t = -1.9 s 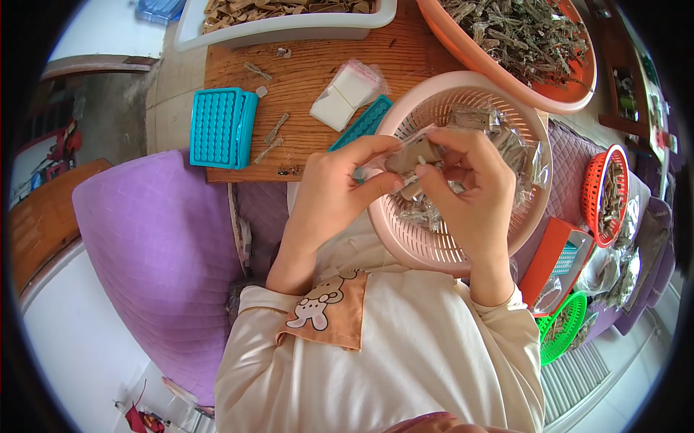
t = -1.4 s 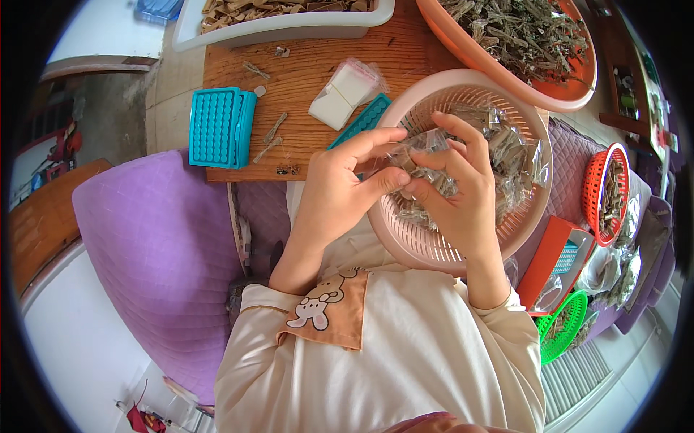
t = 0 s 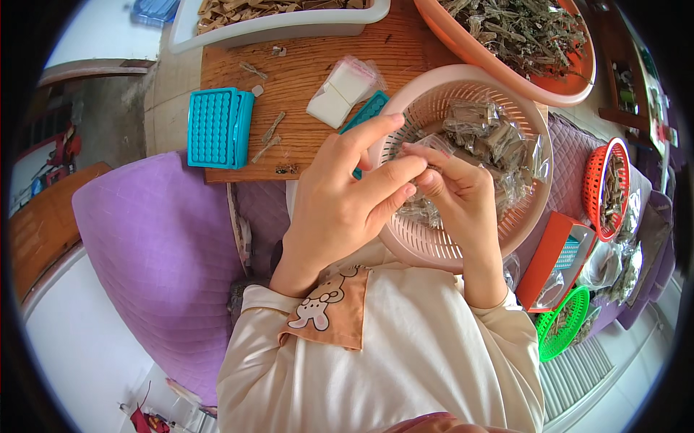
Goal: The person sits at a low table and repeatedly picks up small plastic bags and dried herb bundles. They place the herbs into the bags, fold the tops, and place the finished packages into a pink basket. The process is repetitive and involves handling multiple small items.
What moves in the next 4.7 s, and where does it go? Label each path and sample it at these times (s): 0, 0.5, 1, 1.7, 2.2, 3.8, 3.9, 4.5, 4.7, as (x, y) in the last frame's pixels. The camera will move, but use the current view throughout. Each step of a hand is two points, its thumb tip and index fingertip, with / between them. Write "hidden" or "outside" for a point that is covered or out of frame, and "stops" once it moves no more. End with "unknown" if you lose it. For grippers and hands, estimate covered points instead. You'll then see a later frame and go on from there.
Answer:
clear plastic bag with herb bundle: (428, 154) (420, 161) (411, 163) (406, 170) (413, 177) (452, 127) (429, 129) stops
left hand: (407, 184)/(414, 163) (393, 181)/(401, 161) (402, 190)/(384, 175) (388, 161)/(396, 152) (386, 178)/(405, 172) (372, 146)/(366, 150) (363, 136)/(359, 141) (339, 96)/(338, 91) (339, 99)/(338, 93)
right hand: (414, 171)/(409, 151) (405, 188)/(408, 150) (404, 177)/(400, 156) (408, 185)/(401, 164) (411, 194)/(407, 173) (514, 160)/(485, 169) (517, 159)/(487, 163) (467, 231)/(478, 219) (465, 226)/(476, 216)

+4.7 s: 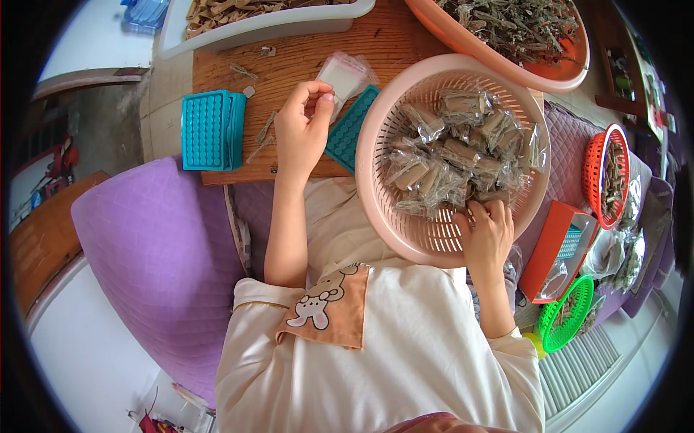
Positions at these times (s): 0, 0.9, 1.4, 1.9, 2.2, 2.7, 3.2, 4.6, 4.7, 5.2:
brown roll with dried herbs: (493, 198) (457, 239) (429, 243) (469, 196) (431, 175) (436, 158) (433, 155) (411, 151) (412, 152) (405, 159)
small clear plastic bag: hidden hidden hidden hidden hidden (335, 80) (317, 55) (396, 151) (399, 154) (409, 154)
left hand: (330, 95)/(329, 90) (419, 194)/(412, 158) (388, 180)/(383, 164) (407, 194)/(395, 183) (420, 192)/(406, 182) (334, 77)/(319, 68) (317, 65)/(312, 69) (394, 177)/(390, 146) stops
right hand: (464, 218)/(475, 207) (463, 262)/(434, 234) (417, 270)/(416, 233) (450, 201)/(464, 175) (431, 197)/(433, 163) (437, 177)/(436, 148) (437, 170)/(434, 146) (430, 163)/(433, 130) (431, 161)/(436, 132) (419, 185)/(416, 153)

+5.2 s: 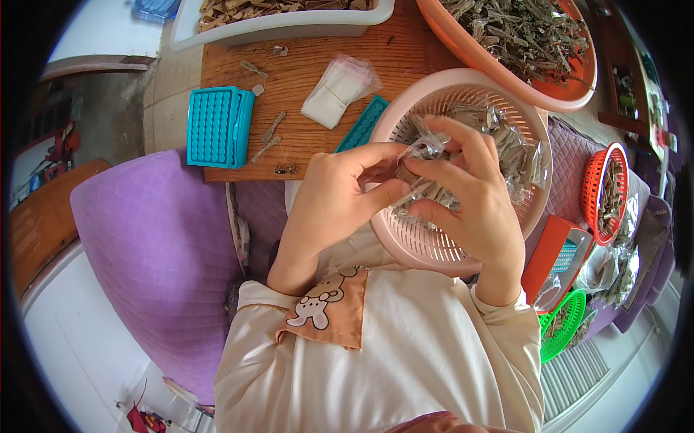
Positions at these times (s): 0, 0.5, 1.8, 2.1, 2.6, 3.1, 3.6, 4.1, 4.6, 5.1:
brown roll with dried herbs: (412, 169) (420, 188) (426, 188) (427, 199) (435, 214) (469, 174) (504, 138) stops
small clear plastic bag: (416, 165) (420, 169) (426, 182) (427, 193) (437, 209) (471, 177) (506, 135) stops
small clear plastic bag: hidden hidden hidden hidden hidden hidden (342, 85) (317, 58) (300, 123) (452, 217)
brown roll with dried herbs: hidden hidden hidden hidden hidden hidden (489, 212) (489, 212) (486, 217) (505, 222)
left hand: (404, 189)/(402, 151) (413, 167)/(412, 138) (348, 127)/(357, 119) (427, 171)/(417, 167) (423, 179)/(418, 177) (373, 126)/(372, 136) (333, 79)/(321, 75) (314, 60)/(314, 64) (311, 130)/(326, 103) (440, 227)/(464, 198)
right hand: (425, 196)/(424, 165) (430, 157)/(420, 130) (436, 191)/(435, 157) (443, 197)/(431, 166) (477, 183)/(458, 183) (509, 171)/(500, 178) (502, 181)/(499, 174) (453, 232)/(461, 205) (480, 230)/(480, 222) (514, 237)/(490, 216)

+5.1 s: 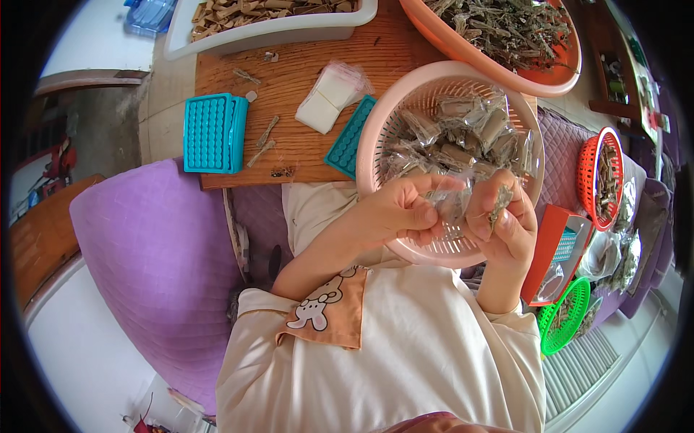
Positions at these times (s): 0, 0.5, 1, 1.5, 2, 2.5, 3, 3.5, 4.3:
small clear plastic bag: (448, 206) (417, 217) (412, 222) (399, 171) (410, 180) (402, 191) (410, 190) (417, 188) (409, 189)
brown roll with dried herbs: (500, 204) (426, 205) (407, 196) (488, 148) (445, 168) (432, 186) (431, 186) (438, 187) (433, 181)
left hand: (436, 215)/(459, 187) (412, 214)/(413, 181) (396, 205)/(393, 177) (395, 187)/(384, 148) (405, 200)/(400, 159) (417, 214)/(418, 167) (427, 213)/(422, 165) (426, 216)/(426, 169) (429, 208)/(413, 162)
right hand: (510, 217)/(485, 200) (457, 191)/(458, 185) (444, 177)/(442, 168) (505, 159)/(501, 139) (470, 169)/(473, 160) (450, 174)/(455, 171) (444, 166)/(452, 160) (463, 171)/(452, 150) (452, 162)/(455, 139)

